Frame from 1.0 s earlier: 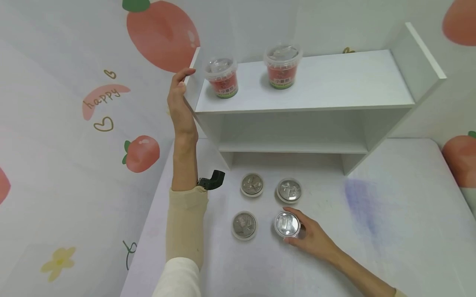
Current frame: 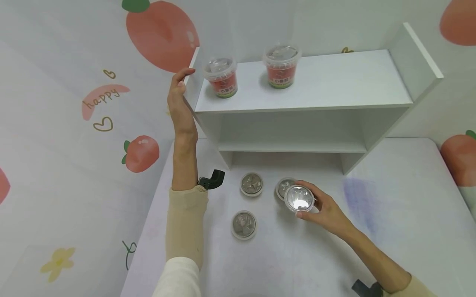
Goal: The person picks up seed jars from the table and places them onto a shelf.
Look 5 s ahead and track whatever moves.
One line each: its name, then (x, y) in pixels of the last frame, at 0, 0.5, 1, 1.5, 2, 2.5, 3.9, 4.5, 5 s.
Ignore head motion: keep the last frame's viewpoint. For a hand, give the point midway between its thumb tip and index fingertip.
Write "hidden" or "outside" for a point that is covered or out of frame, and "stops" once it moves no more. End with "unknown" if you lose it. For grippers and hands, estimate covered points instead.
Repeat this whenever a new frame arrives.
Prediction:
clear seed jar with red label: (299, 200) (308, 187) (315, 173) (323, 162) (331, 148) (345, 121) (349, 64) (348, 61) (347, 59)
right hand: (295, 199) (305, 186) (315, 172) (322, 161) (331, 147) (349, 116) (358, 51) (358, 43) (363, 41)

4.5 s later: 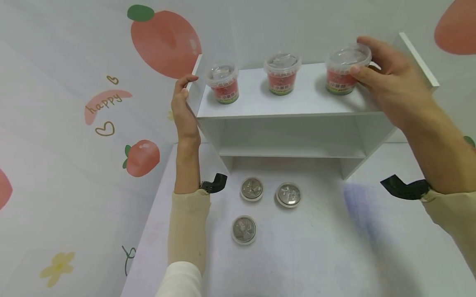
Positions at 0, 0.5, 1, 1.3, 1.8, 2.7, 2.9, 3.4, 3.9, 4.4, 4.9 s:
left hand: (189, 83) (188, 82) (188, 82) (188, 81) (185, 79) (173, 106) (175, 113) (196, 146) (214, 168) (230, 193) (236, 207)
right hand: (355, 52) (360, 50) (361, 51) (368, 50) (379, 48) (433, 36) (440, 37) (445, 49) (429, 60) (420, 62) (419, 64)

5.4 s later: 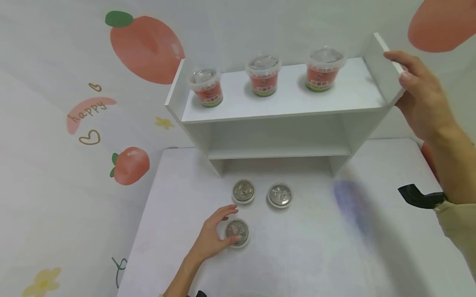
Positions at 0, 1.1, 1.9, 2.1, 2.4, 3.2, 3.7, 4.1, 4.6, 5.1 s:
clear seed jar with pale label: (237, 233) (239, 232) (235, 221) (233, 216) (233, 211) (232, 191) (232, 175) (229, 164) (230, 155) (230, 146)
left hand: (236, 226) (242, 233) (239, 220) (238, 216) (237, 211) (233, 191) (233, 174) (229, 163) (229, 153) (228, 144)

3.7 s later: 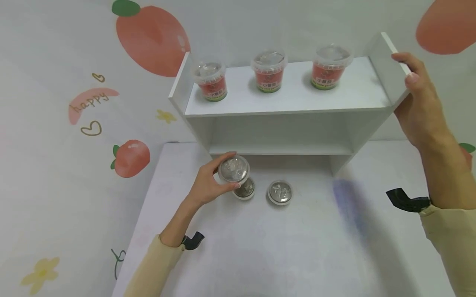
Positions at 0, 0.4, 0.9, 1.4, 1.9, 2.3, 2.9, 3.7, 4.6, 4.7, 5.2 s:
clear seed jar with pale label: (234, 171) (231, 160) (232, 151) (232, 142) (232, 136) (232, 132) stops
left hand: (234, 170) (231, 159) (232, 148) (231, 140) (229, 132) (228, 126) (229, 125) (225, 121) (220, 138) (220, 140) (223, 157)

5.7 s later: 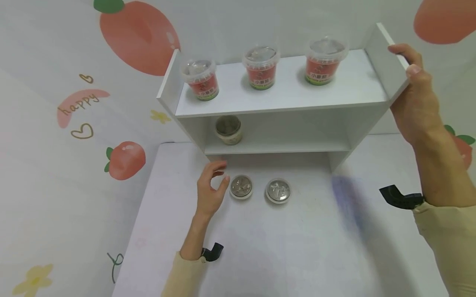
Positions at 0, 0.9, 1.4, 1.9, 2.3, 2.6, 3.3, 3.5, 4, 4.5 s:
left hand: (225, 171) (234, 184) (238, 186) (241, 186) (241, 186) (242, 186) (244, 186) (244, 186) (245, 185) (245, 181)

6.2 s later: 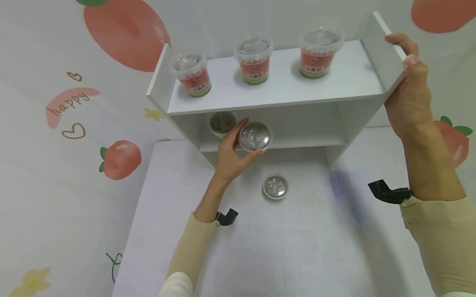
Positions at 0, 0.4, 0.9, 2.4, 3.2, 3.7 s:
clear seed jar with pale label: (255, 137) (262, 131) (262, 124) (268, 121) stops
left hand: (253, 134) (259, 128) (257, 120) (254, 120) (248, 142) (249, 164)

